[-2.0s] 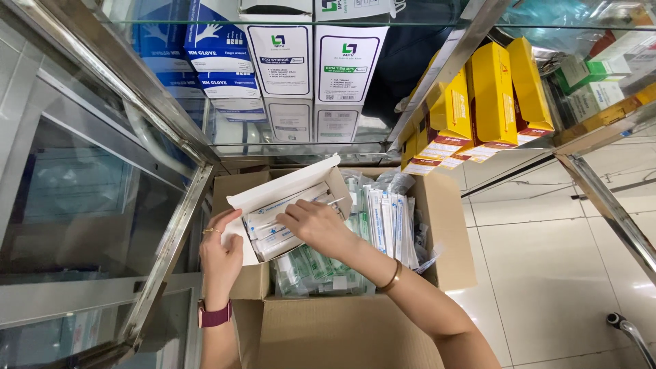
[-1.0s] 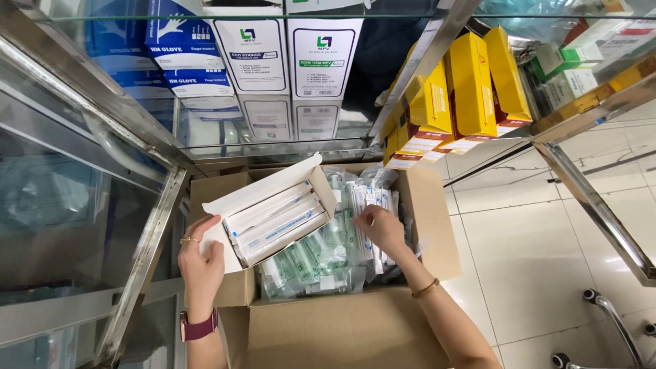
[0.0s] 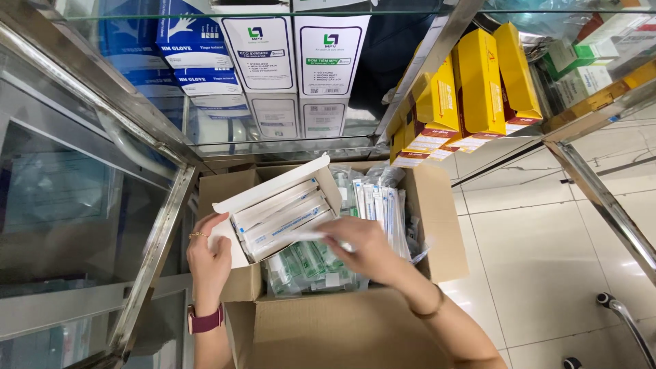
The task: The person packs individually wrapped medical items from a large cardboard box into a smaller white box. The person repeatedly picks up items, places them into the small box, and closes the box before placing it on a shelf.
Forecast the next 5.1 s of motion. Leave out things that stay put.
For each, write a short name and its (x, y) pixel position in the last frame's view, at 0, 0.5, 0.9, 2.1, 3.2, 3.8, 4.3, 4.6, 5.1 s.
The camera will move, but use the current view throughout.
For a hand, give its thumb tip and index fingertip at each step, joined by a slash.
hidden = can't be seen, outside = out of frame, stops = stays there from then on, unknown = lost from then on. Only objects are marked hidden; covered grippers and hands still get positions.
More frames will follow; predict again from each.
white wrapped medical packets: (316, 237) (281, 222) (288, 228) (288, 228) hidden hidden hidden hidden hidden
white wrapped medical packets: hidden hidden hidden (383, 222) (285, 223) (290, 224) (290, 224) hidden hidden
white wrapped medical packets: hidden hidden hidden hidden hidden (385, 208) (379, 215) (289, 233) (285, 216)
right hand: (325, 242)/(318, 232) (293, 224)/(279, 210) (364, 208)/(366, 207) (378, 218)/(386, 217) (301, 238)/(302, 226) (376, 220)/(393, 215) (384, 214)/(379, 208) (289, 243)/(283, 235) (279, 219)/(267, 206)

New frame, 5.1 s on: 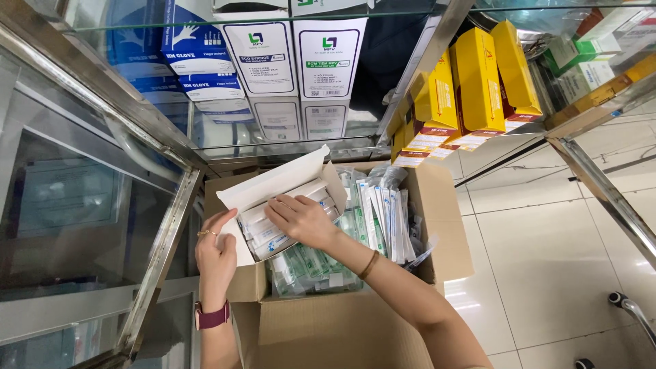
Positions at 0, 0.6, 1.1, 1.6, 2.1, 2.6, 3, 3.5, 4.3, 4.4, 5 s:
white wrapped medical packets: hidden (384, 220) (377, 213) (327, 250) (286, 229) (291, 225) (291, 225) (291, 225) hidden hidden hidden
white wrapped medical packets: hidden hidden hidden hidden hidden (391, 223) (393, 226) (367, 214) (282, 226) (283, 225) (288, 224)
right hand: (283, 219)/(271, 206) (381, 216)/(391, 212) (365, 221)/(378, 212) (344, 234)/(331, 227) (298, 232)/(284, 219) (385, 203)/(390, 202) (382, 224)/(398, 221) (372, 214)/(371, 198) (295, 220)/(292, 216) (294, 214)/(290, 208) (374, 216)/(388, 205)

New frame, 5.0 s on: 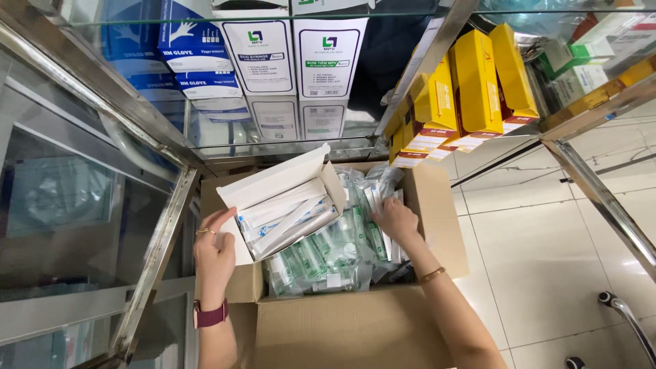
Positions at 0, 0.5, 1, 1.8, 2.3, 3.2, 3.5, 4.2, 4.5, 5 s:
white wrapped medical packets: (387, 218) (389, 211) (364, 199) (291, 221) (293, 222) hidden hidden hidden hidden hidden
white wrapped medical packets: hidden hidden hidden (400, 225) (401, 220) (288, 233) (282, 218) (281, 231) (281, 225) (280, 225)
right hand: (372, 214)/(386, 203) (374, 216)/(385, 210) (372, 208)/(370, 205) (311, 235)/(309, 220) (387, 219)/(401, 195) (314, 241)/(301, 228) (296, 217)/(282, 214) (300, 225)/(286, 217) (300, 220)/(284, 215) (285, 228)/(266, 214)

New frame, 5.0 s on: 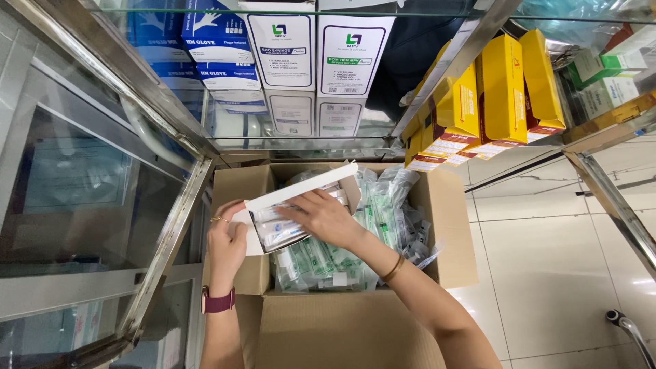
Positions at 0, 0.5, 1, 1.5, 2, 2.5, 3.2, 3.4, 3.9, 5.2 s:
small white box with blue lid: (301, 209) (299, 208) (298, 208) (303, 207) (294, 199) (301, 207) (298, 203) (296, 204) (291, 205) outside
left hand: (240, 224)/(245, 206) (239, 224)/(247, 202) (238, 222)/(239, 200) (266, 205)/(241, 173) (276, 196)/(258, 183) (284, 232)/(248, 192) (278, 237)/(269, 230) (276, 238)/(270, 234) (266, 231)/(232, 207) (192, 5)/(170, 23)
right hand: (300, 223)/(281, 207) (290, 255)/(277, 215) (373, 193)/(373, 181) (353, 177)/(340, 173) (325, 197)/(333, 165) (331, 194)/(335, 175) (330, 220)/(325, 187) (329, 222)/(323, 189) (330, 210)/(324, 184) (397, 201)/(382, 182)

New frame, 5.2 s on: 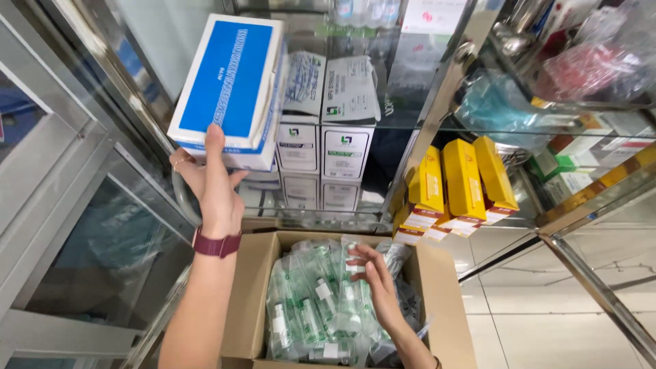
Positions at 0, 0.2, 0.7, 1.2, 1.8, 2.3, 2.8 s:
small white box with blue lid: (230, 90) (229, 84) (226, 68) (334, 47) (400, 49) (396, 59) (396, 59)
left hand: (211, 130)/(197, 138) (206, 132)/(194, 131) (266, 122)/(217, 68) (364, 103)/(339, 55) (394, 78)/(410, 42) (278, 146)/(271, 131) (284, 140)/(280, 129)
right hand: (370, 263)/(358, 247) (369, 268)/(359, 255) (364, 278)/(356, 265) (354, 283)/(349, 272) (351, 291)/(346, 278) (348, 294)/(343, 281) (356, 297)/(350, 282)

